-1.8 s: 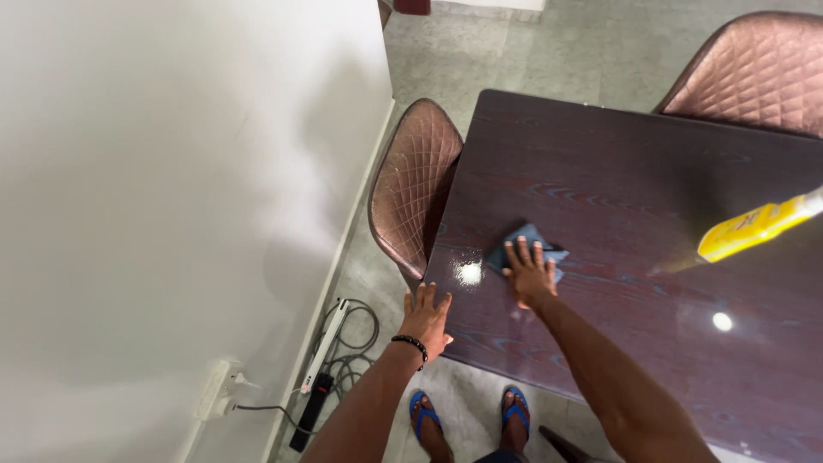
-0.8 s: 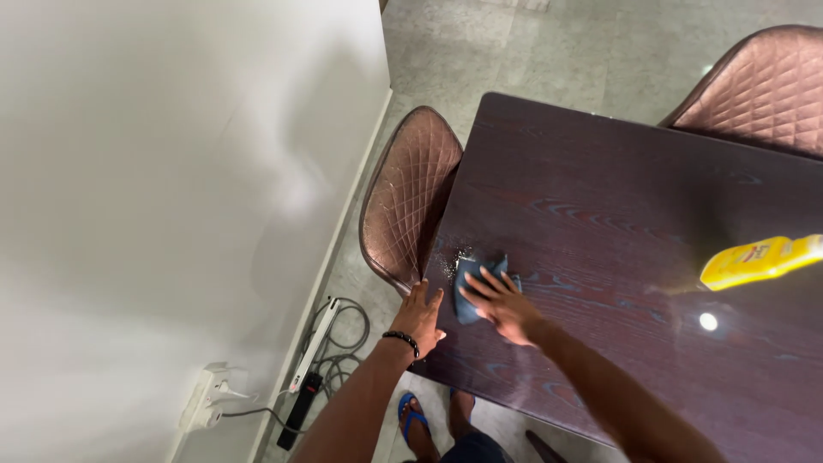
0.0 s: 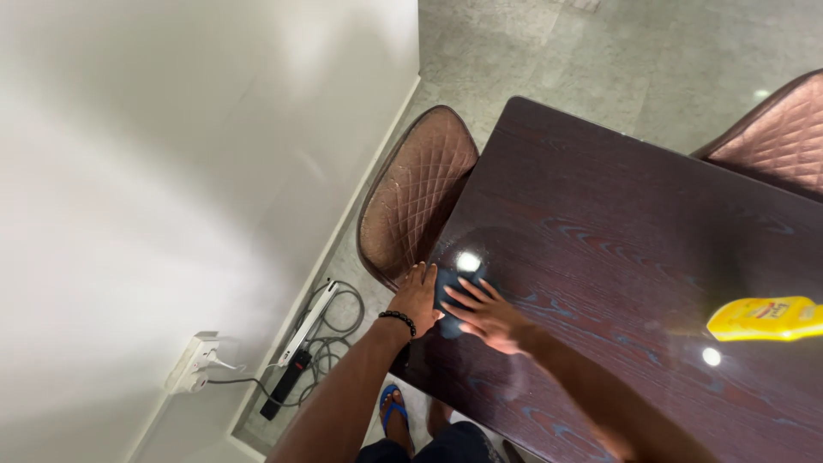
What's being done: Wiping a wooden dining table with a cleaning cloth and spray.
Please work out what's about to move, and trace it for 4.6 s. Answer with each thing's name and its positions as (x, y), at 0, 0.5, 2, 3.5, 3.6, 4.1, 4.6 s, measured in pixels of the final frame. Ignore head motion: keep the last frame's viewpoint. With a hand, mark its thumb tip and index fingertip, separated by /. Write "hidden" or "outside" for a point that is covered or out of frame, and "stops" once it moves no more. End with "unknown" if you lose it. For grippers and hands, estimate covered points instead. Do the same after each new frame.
blue-grey cleaning cloth: (460, 298) (480, 234) (452, 254) (424, 326) (433, 333) (421, 344) (441, 343)
left hand: (438, 313)/(431, 263) (437, 301)/(419, 266) (378, 223)/(362, 217) (403, 318)/(375, 298) (405, 329)/(379, 305) (397, 342)/(373, 315) (402, 357)/(382, 324)
right hand: (460, 325)/(442, 297) (461, 255)/(455, 222) (434, 276)/(429, 250) (408, 360)/(408, 317) (417, 366)/(415, 324) (411, 369)/(406, 332) (431, 367)/(423, 334)

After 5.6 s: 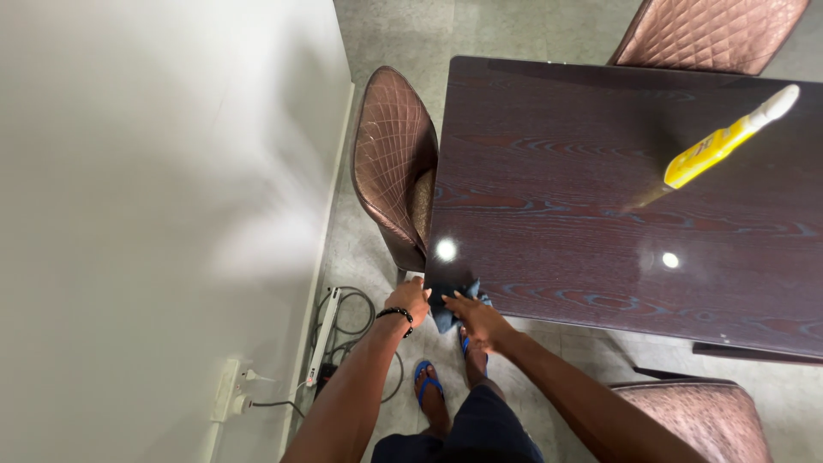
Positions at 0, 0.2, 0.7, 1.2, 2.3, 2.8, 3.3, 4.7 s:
blue-grey cleaning cloth: (454, 306) (458, 316) (467, 301) (463, 281) (459, 225) (460, 263) (468, 224) (488, 219)
left hand: (427, 292)/(420, 285) (431, 276)/(430, 276) (456, 289)/(445, 286) (457, 287)/(438, 258) (494, 221)/(463, 197) (498, 265)/(471, 235) (500, 222)/(475, 195) (519, 222)/(504, 195)
right hand: (465, 329)/(444, 298) (468, 301)/(460, 294) (475, 288)/(476, 288) (482, 260)/(490, 251) (516, 258)/(531, 222) (516, 251)/(532, 216) (519, 247)/(535, 210) (522, 245)/(537, 207)

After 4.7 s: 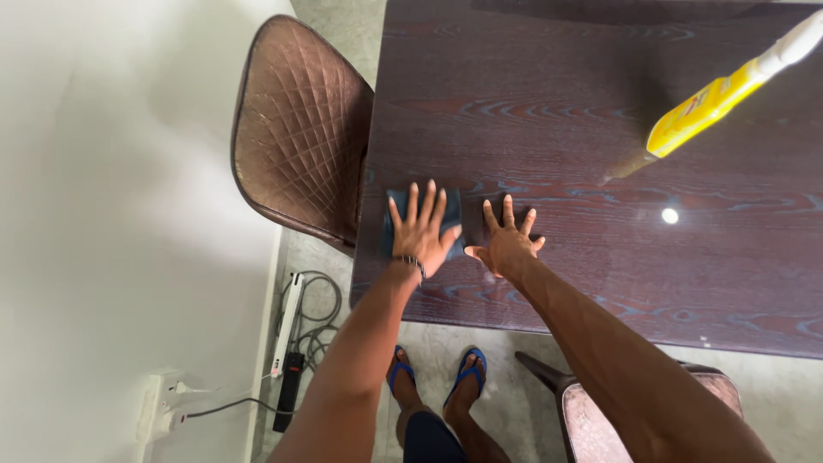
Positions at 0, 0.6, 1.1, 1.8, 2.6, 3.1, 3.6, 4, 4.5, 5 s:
blue-grey cleaning cloth: (423, 224) (413, 239) (444, 211) (447, 228) (463, 267) (480, 186) (492, 247) (482, 206) (516, 193) (500, 234)
left hand: (460, 226)/(443, 191) (454, 236)/(424, 202) (478, 223)/(469, 184) (488, 231)/(459, 193) (504, 278)/(487, 237) (522, 188)/(500, 155) (526, 264)/(523, 225) (523, 210)/(502, 174) (550, 202)/(543, 169) (502, 237)/(470, 187)
right hand: (466, 251)/(485, 203) (480, 262)/(482, 209) (493, 259)/(501, 223) (530, 264)/(553, 202) (530, 268)/(552, 202) (530, 267)/(549, 199) (533, 271)/(550, 200) (533, 270)/(552, 199) (536, 271)/(555, 202) (535, 244)/(521, 226)

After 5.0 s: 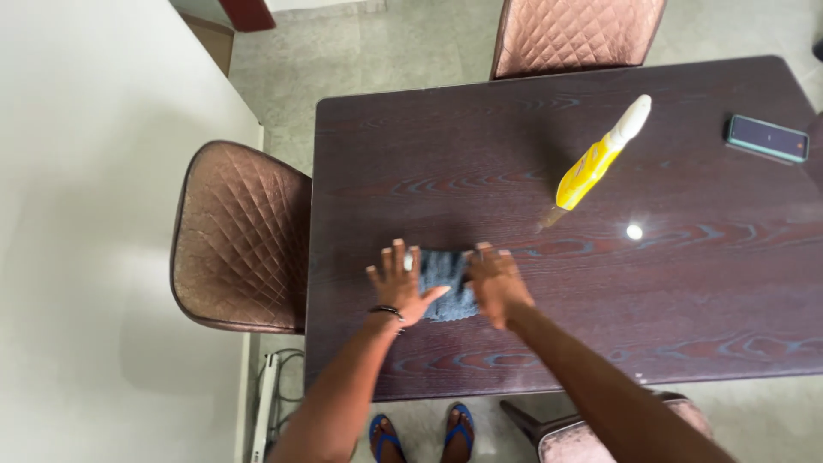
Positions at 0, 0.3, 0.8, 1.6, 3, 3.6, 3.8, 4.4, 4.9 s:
blue-grey cleaning cloth: (446, 284) (442, 280) (462, 235) (468, 246) (464, 255) (414, 303) (447, 278) (363, 276) (421, 262)
left hand: (447, 287)/(414, 244) (418, 334)/(391, 260) (415, 337)/(392, 259) (419, 334)/(393, 258) (416, 326)/(391, 262) (349, 343)/(325, 270) (351, 344)/(326, 271) (348, 343)/(315, 267) (353, 342)/(309, 271)
right hand: (479, 290)/(466, 275) (422, 303)/(417, 272) (437, 254)/(440, 225) (442, 247)/(474, 228) (430, 259)/(460, 237) (390, 332)/(394, 294) (422, 304)/(434, 270) (338, 297)/(349, 263) (393, 288)/(404, 256)

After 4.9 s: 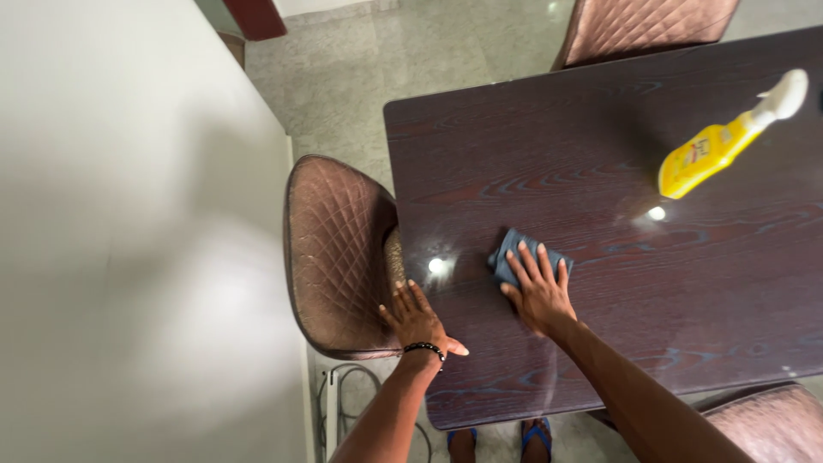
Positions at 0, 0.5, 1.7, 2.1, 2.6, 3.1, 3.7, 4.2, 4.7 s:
blue-grey cleaning cloth: (529, 262) (442, 266) (427, 306) (449, 325) (548, 297) (463, 314) (545, 295) (527, 315) (485, 361)
left hand: (467, 354)/(407, 282) (465, 348)/(405, 286) (420, 313)/(383, 299) (424, 319)/(389, 305) (431, 321)/(395, 305) (434, 324)/(396, 301) (477, 348)/(445, 309) (477, 339)/(446, 304) (457, 324)/(428, 300)
right hand: (501, 293)/(506, 258) (422, 289)/(425, 253) (425, 345)/(403, 309) (447, 369)/(423, 331) (511, 312)/(535, 281) (437, 348)/(444, 301) (522, 327)/(526, 287) (495, 336)/(511, 302) (481, 397)/(462, 357)

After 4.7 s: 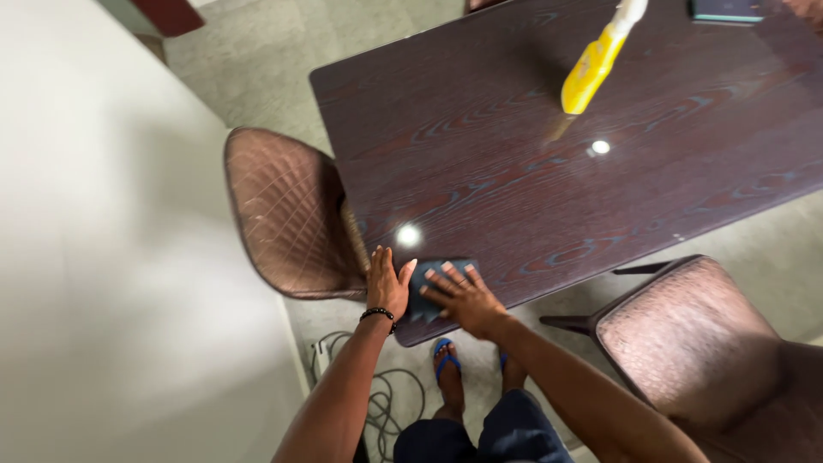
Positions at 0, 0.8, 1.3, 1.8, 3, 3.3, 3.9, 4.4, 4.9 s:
blue-grey cleaning cloth: (441, 288) (449, 300) (421, 305) (501, 264) (529, 266) (542, 264) (574, 234) (616, 226) (587, 231)
left hand: (412, 262)/(386, 246) (403, 266)/(377, 250) (415, 272)/(386, 251) (445, 287)/(418, 256) (497, 298)/(485, 250) (506, 302)/(502, 248) (516, 296)/(502, 243) (535, 290)/(519, 238) (547, 285)/(531, 233)
right hand: (442, 318)/(422, 289) (483, 337)/(435, 316) (434, 334)/(402, 312) (493, 287)/(483, 260) (526, 293)/(513, 262) (534, 288)/(524, 257) (543, 261)/(553, 228) (611, 258)/(597, 228) (591, 280)/(562, 246)

